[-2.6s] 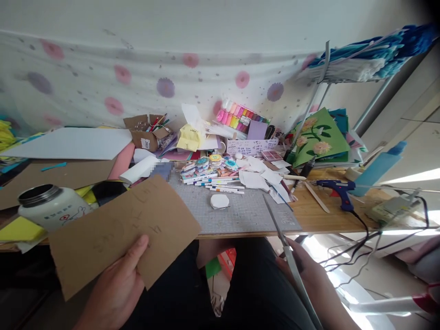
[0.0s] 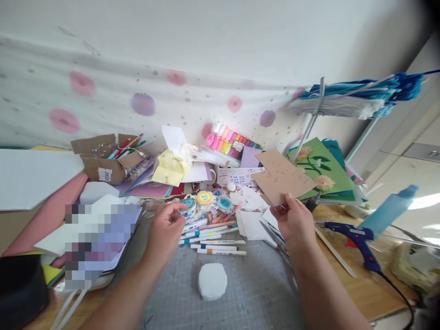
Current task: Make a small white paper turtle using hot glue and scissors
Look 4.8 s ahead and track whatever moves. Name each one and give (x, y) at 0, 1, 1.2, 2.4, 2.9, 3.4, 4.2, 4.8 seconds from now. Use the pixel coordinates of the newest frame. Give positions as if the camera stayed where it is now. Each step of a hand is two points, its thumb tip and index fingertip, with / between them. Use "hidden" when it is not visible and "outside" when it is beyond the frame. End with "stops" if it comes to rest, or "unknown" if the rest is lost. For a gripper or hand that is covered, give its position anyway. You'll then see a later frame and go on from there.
brown cardboard sheet: (282, 178) (210, 170) stops
small white tissue piece: (250, 225) (250, 225) (250, 225) (250, 225) (254, 190) (215, 219) (238, 204) (204, 220)
small white tissue piece: hidden hidden hidden hidden hidden (192, 216) (175, 211) (175, 211)
left hand: (184, 217)/(188, 207) (198, 228)/(206, 231) (201, 230)/(208, 232) (201, 238)/(213, 237) (205, 226)/(211, 226) (201, 216)/(200, 204) (188, 210)/(188, 203) (199, 215)/(201, 207)
right hand: (285, 190)/(288, 197) (241, 208)/(239, 202) (259, 240)/(249, 225) (258, 221)/(258, 226) (254, 187)/(256, 190) (223, 209)/(225, 217) (243, 200)/(242, 201) (228, 205)/(219, 211)

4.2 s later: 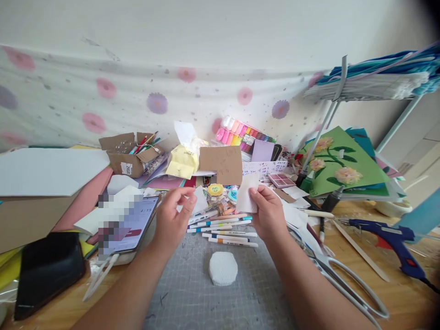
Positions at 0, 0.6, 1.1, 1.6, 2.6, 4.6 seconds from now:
small white tissue piece: (247, 194) (213, 208) (211, 212) (193, 201) (190, 196) (190, 196)
large white textured tissue sheet: (185, 133) (185, 133) (185, 133) (185, 133) (185, 133) (277, 238)
left hand: (198, 198)/(198, 192) (208, 203)/(211, 197) (205, 204)/(205, 197) (182, 193)/(174, 189) (159, 190)/(186, 179) (217, 222)/(225, 198)
right hand: (252, 189)/(252, 192) (237, 194)/(228, 200) (226, 213)/(226, 220) (235, 200)/(232, 200) (223, 168)/(219, 159) (263, 178)/(260, 171)

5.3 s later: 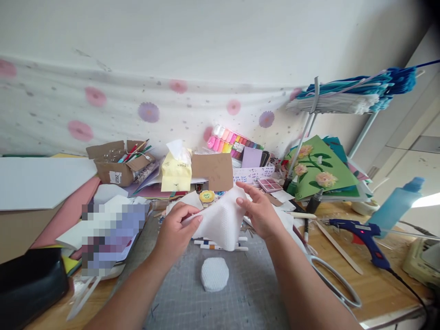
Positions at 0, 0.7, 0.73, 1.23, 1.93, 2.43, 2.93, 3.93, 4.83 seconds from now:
large white textured tissue sheet: (221, 220) (200, 221) (203, 221) (212, 238) (204, 247) (201, 259) (196, 280) outside outside
left hand: (202, 216)/(201, 219) (188, 206)/(186, 202) (190, 207)/(188, 204) (196, 208)/(210, 207) (201, 213)/(204, 229) (207, 219)/(209, 231) (212, 244)/(207, 251) outside outside
right hand: (236, 200)/(236, 185) (232, 210)/(225, 205) (231, 207)/(226, 204) (223, 211)/(226, 214) (227, 210)/(232, 220) (225, 214)/(224, 218) (221, 217)/(223, 223) (239, 320)/(242, 324) outside

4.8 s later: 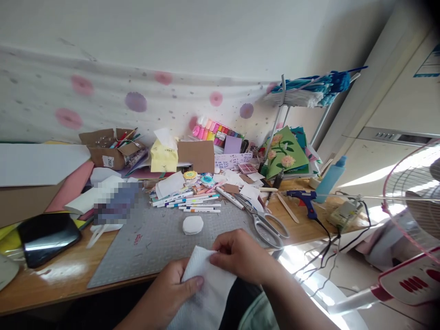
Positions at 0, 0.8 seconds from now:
large white textured tissue sheet: (203, 291) (191, 274)
left hand: (207, 279)/(210, 274) (192, 246)/(198, 256)
right hand: (211, 260)/(211, 265) (261, 225)/(261, 214)

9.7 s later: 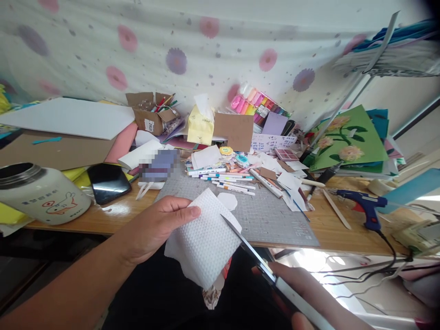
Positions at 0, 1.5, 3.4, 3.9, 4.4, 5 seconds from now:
large silver scissors: hidden (264, 269) hidden hidden hidden (299, 199)
large white textured tissue sheet: (205, 238) (216, 258) hidden (266, 155) (265, 161) (265, 161)
left hand: (201, 210)/(204, 223) (217, 221)/(214, 240) unknown

